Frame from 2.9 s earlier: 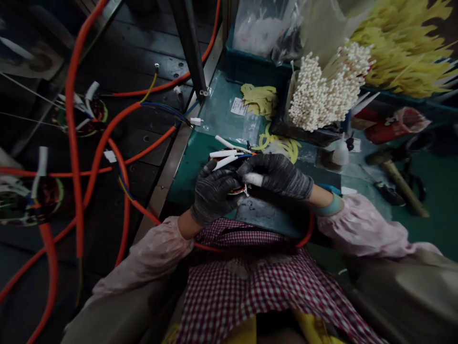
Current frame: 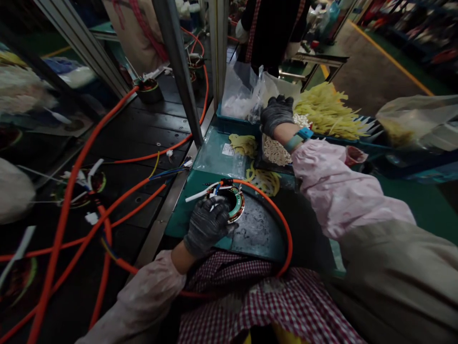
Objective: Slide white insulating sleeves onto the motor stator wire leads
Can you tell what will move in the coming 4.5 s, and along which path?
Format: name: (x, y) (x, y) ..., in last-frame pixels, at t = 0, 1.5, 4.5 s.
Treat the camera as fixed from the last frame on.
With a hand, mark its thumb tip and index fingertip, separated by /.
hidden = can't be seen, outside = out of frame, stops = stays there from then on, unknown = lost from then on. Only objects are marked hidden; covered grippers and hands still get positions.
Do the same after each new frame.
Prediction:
motor stator with white sleeves and orange cable: (226, 203) (230, 203) (234, 226)
thin white cable tie: hidden (239, 229) (243, 264)
right hand: (245, 122)/(253, 119) (249, 254)/(244, 250) (242, 245)/(243, 234)

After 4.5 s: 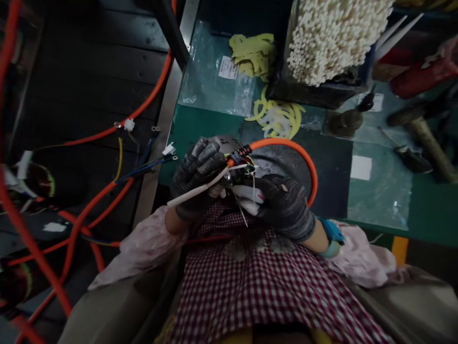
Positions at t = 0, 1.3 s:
motor stator with white sleeves and orange cable: (233, 176) (260, 156)
thin white cable tie: (242, 213) (268, 189)
right hand: (241, 196)/(243, 184) (272, 159)/(277, 147)

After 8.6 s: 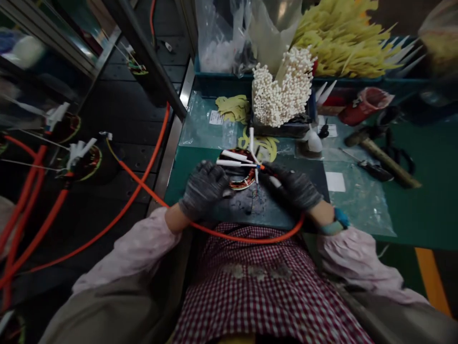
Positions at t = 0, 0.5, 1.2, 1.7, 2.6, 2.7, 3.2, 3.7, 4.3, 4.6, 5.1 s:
motor stator with white sleeves and orange cable: (238, 170) (225, 176) (221, 172) (221, 172) (224, 174) (224, 174) (223, 176) (223, 176) (227, 178) (224, 174) (224, 176)
curved yellow insulating strip: hidden hidden hidden hidden hidden hidden hidden hidden hidden (257, 165) (250, 173)
left hand: (232, 187)/(227, 179) (221, 192)/(229, 187) (263, 193)/(271, 188) (250, 201)/(260, 190) (242, 181)/(241, 178) (239, 182)/(238, 181) (236, 180)/(230, 183) (236, 148)/(238, 145) (212, 154)/(216, 141) (231, 183)/(244, 177) (227, 180)/(212, 157)

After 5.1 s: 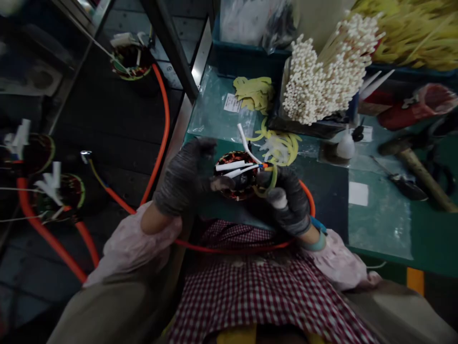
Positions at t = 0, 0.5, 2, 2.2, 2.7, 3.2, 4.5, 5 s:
motor stator with white sleeves and orange cable: (236, 175) (234, 174) (254, 195) (256, 195) (261, 198) (269, 192) (245, 190) (230, 175)
left hand: (241, 182)/(225, 152) (237, 168)/(233, 158) (245, 214)/(247, 173) (246, 213)/(247, 173) (257, 217)/(250, 174) (254, 206)/(265, 168) (242, 205)/(243, 170) (224, 195)/(238, 197)
right hand: (265, 187)/(252, 180) (223, 197)/(217, 190) (250, 208)/(260, 177) (252, 212)/(261, 177) (255, 206)/(266, 181) (271, 209)/(266, 202) (246, 198)/(246, 186) (240, 182)/(233, 179)

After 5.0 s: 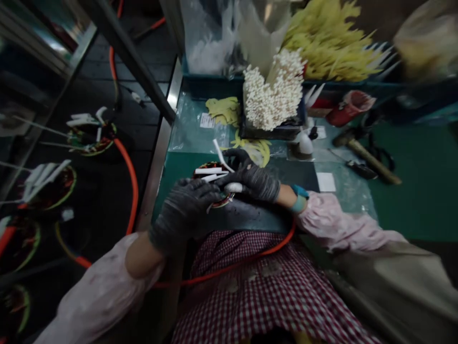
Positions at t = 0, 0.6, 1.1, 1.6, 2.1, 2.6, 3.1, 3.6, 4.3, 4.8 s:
motor stator with white sleeves and orange cable: (215, 184) (217, 184) (219, 184) (220, 184) (215, 187) (215, 185) (214, 186) (217, 186) (217, 185) (219, 194)
thin white cable tie: hidden hidden (257, 191) (237, 214) (234, 210) (230, 205) (229, 205) (227, 199) hidden hidden
left hand: (211, 203)/(224, 203) (224, 200)/(225, 197) (230, 204)/(227, 196) (228, 204)/(222, 197) (228, 202)/(225, 198) (230, 203)/(225, 199) (229, 202)/(225, 198) (229, 204)/(227, 198) (221, 205)/(221, 200) (205, 207)/(215, 209)
right hand: (223, 188)/(218, 188) (285, 117)/(288, 113) (281, 169)/(280, 165) (257, 239)/(241, 237) (218, 183)/(213, 186) (226, 198)/(223, 198) (224, 196)/(222, 194) (228, 208)/(220, 206) (225, 165)/(223, 151) unknown

